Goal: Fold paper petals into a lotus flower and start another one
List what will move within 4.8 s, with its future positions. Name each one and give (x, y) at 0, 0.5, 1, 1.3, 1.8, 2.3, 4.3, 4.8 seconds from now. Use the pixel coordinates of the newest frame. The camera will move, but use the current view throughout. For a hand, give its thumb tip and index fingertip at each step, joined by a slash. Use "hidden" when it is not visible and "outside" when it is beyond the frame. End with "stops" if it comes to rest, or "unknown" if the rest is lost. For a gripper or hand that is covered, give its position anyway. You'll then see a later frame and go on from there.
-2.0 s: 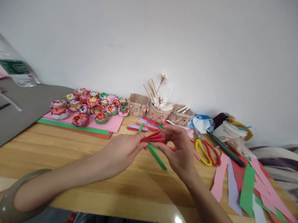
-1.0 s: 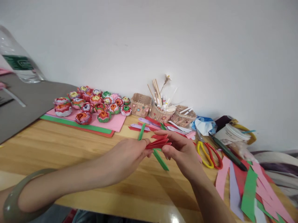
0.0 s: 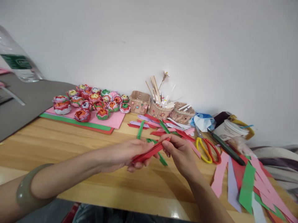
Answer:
bundle of folded red and lilac paper petals: (148, 153) (167, 168) (175, 169) (178, 152) (180, 140) (174, 136) (176, 123) (174, 121)
left hand: (157, 145)/(156, 158) (171, 175)/(164, 180) (176, 173)/(175, 171) (171, 153)/(169, 154) (174, 140)/(172, 146) (171, 131)/(168, 138) (175, 122)/(172, 126) (174, 120)/(169, 123)
right hand: (161, 140)/(158, 144) (178, 160)/(170, 163) (185, 165)/(177, 169) (188, 146)/(181, 153) (188, 134)/(182, 142) (194, 124)/(192, 124) unknown

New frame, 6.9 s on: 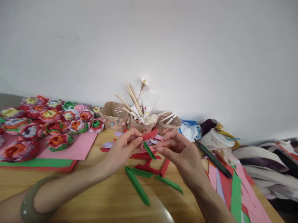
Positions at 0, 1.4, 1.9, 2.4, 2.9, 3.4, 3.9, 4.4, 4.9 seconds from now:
bundle of folded red and lilac paper petals: (147, 137) (144, 135) (148, 135) (147, 136) (142, 134) (150, 152) (148, 151) (143, 135) (142, 134)
left hand: (144, 137)/(142, 143) (141, 135)/(140, 138) (143, 136)/(143, 138) (143, 134)/(141, 142) (139, 131)/(135, 137) (147, 145)/(140, 149) (144, 147)/(141, 152) (137, 133)/(135, 142) (138, 132)/(135, 137)
right hand: (157, 147)/(162, 140) (142, 146)/(139, 147) (145, 139)/(153, 139) (143, 139)/(142, 141) (139, 147)/(139, 151) (145, 150)/(145, 155) (150, 135)/(152, 142) (141, 143)/(139, 149) (137, 142)/(139, 150)

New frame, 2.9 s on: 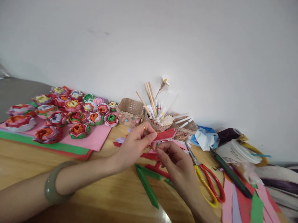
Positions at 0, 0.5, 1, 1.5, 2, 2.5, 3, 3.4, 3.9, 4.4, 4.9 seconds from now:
bundle of folded red and lilac paper petals: (161, 136) (169, 156) (166, 154) (161, 137) (162, 136) (163, 137) (168, 147) (168, 142) (169, 146) (163, 129) (163, 131)
left hand: (158, 132)/(154, 138) (168, 149)/(159, 152) (162, 150)/(158, 154) (155, 134)/(153, 143) (158, 133)/(155, 138) (160, 134)/(155, 138) (167, 140)/(158, 145) (166, 138)/(161, 144) (166, 142)/(165, 147) (159, 129)/(161, 135) (159, 130)/(161, 137)
right hand: (156, 149)/(155, 153) (162, 153)/(161, 158) (169, 138)/(170, 146) (159, 145)/(156, 150) (157, 144)/(156, 152) (157, 143)/(156, 153) (165, 150)/(162, 151) (161, 144)/(159, 146) (161, 146)/(159, 144) (157, 139)/(162, 141) (167, 137)/(162, 142)

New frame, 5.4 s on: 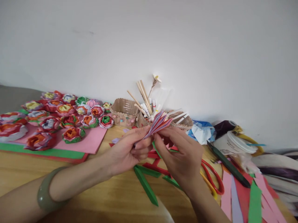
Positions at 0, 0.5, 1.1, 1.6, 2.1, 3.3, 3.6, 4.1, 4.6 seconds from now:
bundle of folded red and lilac paper petals: (155, 126) (156, 129) (156, 128) (156, 130) (156, 134) (159, 140) (163, 141) (167, 140) (168, 140)
left hand: (151, 128)/(150, 137) (151, 126)/(147, 139) (153, 124)/(147, 128) (153, 134)/(152, 129) (153, 139)/(159, 137) (158, 141)/(155, 149) (161, 141)/(156, 150) (169, 140)/(160, 146) (169, 140)/(162, 146)
right hand: (158, 134)/(154, 137) (159, 135)/(155, 143) (154, 137)/(149, 135) (169, 138)/(165, 143) (158, 135)/(157, 126) (239, 140)/(235, 137) (225, 132)/(221, 132) (218, 150)/(207, 146) (225, 133)/(220, 132)

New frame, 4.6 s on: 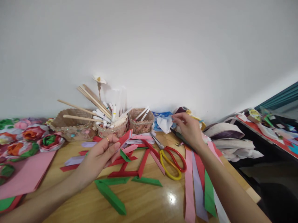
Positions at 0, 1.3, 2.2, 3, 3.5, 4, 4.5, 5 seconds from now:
bundle of folded red and lilac paper petals: (122, 141) (136, 105) (124, 116) (127, 119) (128, 116) (127, 117) (125, 117) (122, 116)
thin piece of wire: hidden (149, 114) (144, 123) (125, 123) (127, 121) (125, 121) (123, 123) (123, 125)
left hand: (121, 141)/(117, 150) (138, 104)/(134, 115) (127, 115)/(125, 121) (124, 119)/(126, 120) (127, 122)/(133, 114) (125, 122)/(131, 116) (120, 116)/(122, 125) (118, 114)/(117, 126)
right hand: (175, 118)/(173, 118) (154, 117)/(149, 119) (151, 126)/(145, 126) (127, 123)/(129, 133) (128, 119)/(130, 130) (127, 120)/(127, 130) (124, 123)/(123, 131) (124, 125)/(121, 129)

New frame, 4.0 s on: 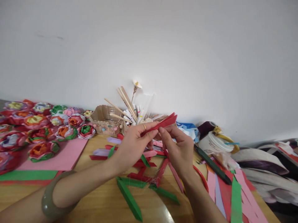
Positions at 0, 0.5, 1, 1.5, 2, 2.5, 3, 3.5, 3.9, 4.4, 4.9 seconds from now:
bundle of folded red and lilac paper petals: (161, 125) (160, 125) (157, 123) (158, 123) (163, 128) (156, 117) (154, 117) (153, 122) (156, 126) (152, 118) (140, 105)
thin piece of wire: (158, 129) (155, 130) (155, 132) (158, 133) (173, 122) (187, 110) (203, 98) (204, 100) (200, 101) (217, 109) hidden
left hand: (160, 131)/(165, 124) (156, 123)/(157, 133) (155, 121)/(152, 133) (154, 119)/(153, 132) (161, 124)/(156, 132) (154, 115)/(148, 128) (152, 116)/(149, 132) (152, 120)/(156, 131) (156, 125)/(155, 137) (152, 120)/(149, 131) (141, 106)/(144, 112)
right hand: (160, 128)/(158, 138) (157, 130)/(154, 138) (157, 132)/(151, 135) (160, 136)/(159, 140) (166, 139)/(167, 141) (194, 125)/(186, 133) (203, 113)/(193, 118) (202, 115)/(192, 120) (198, 116)/(190, 120) (207, 114)/(205, 123) (200, 118)/(198, 121)

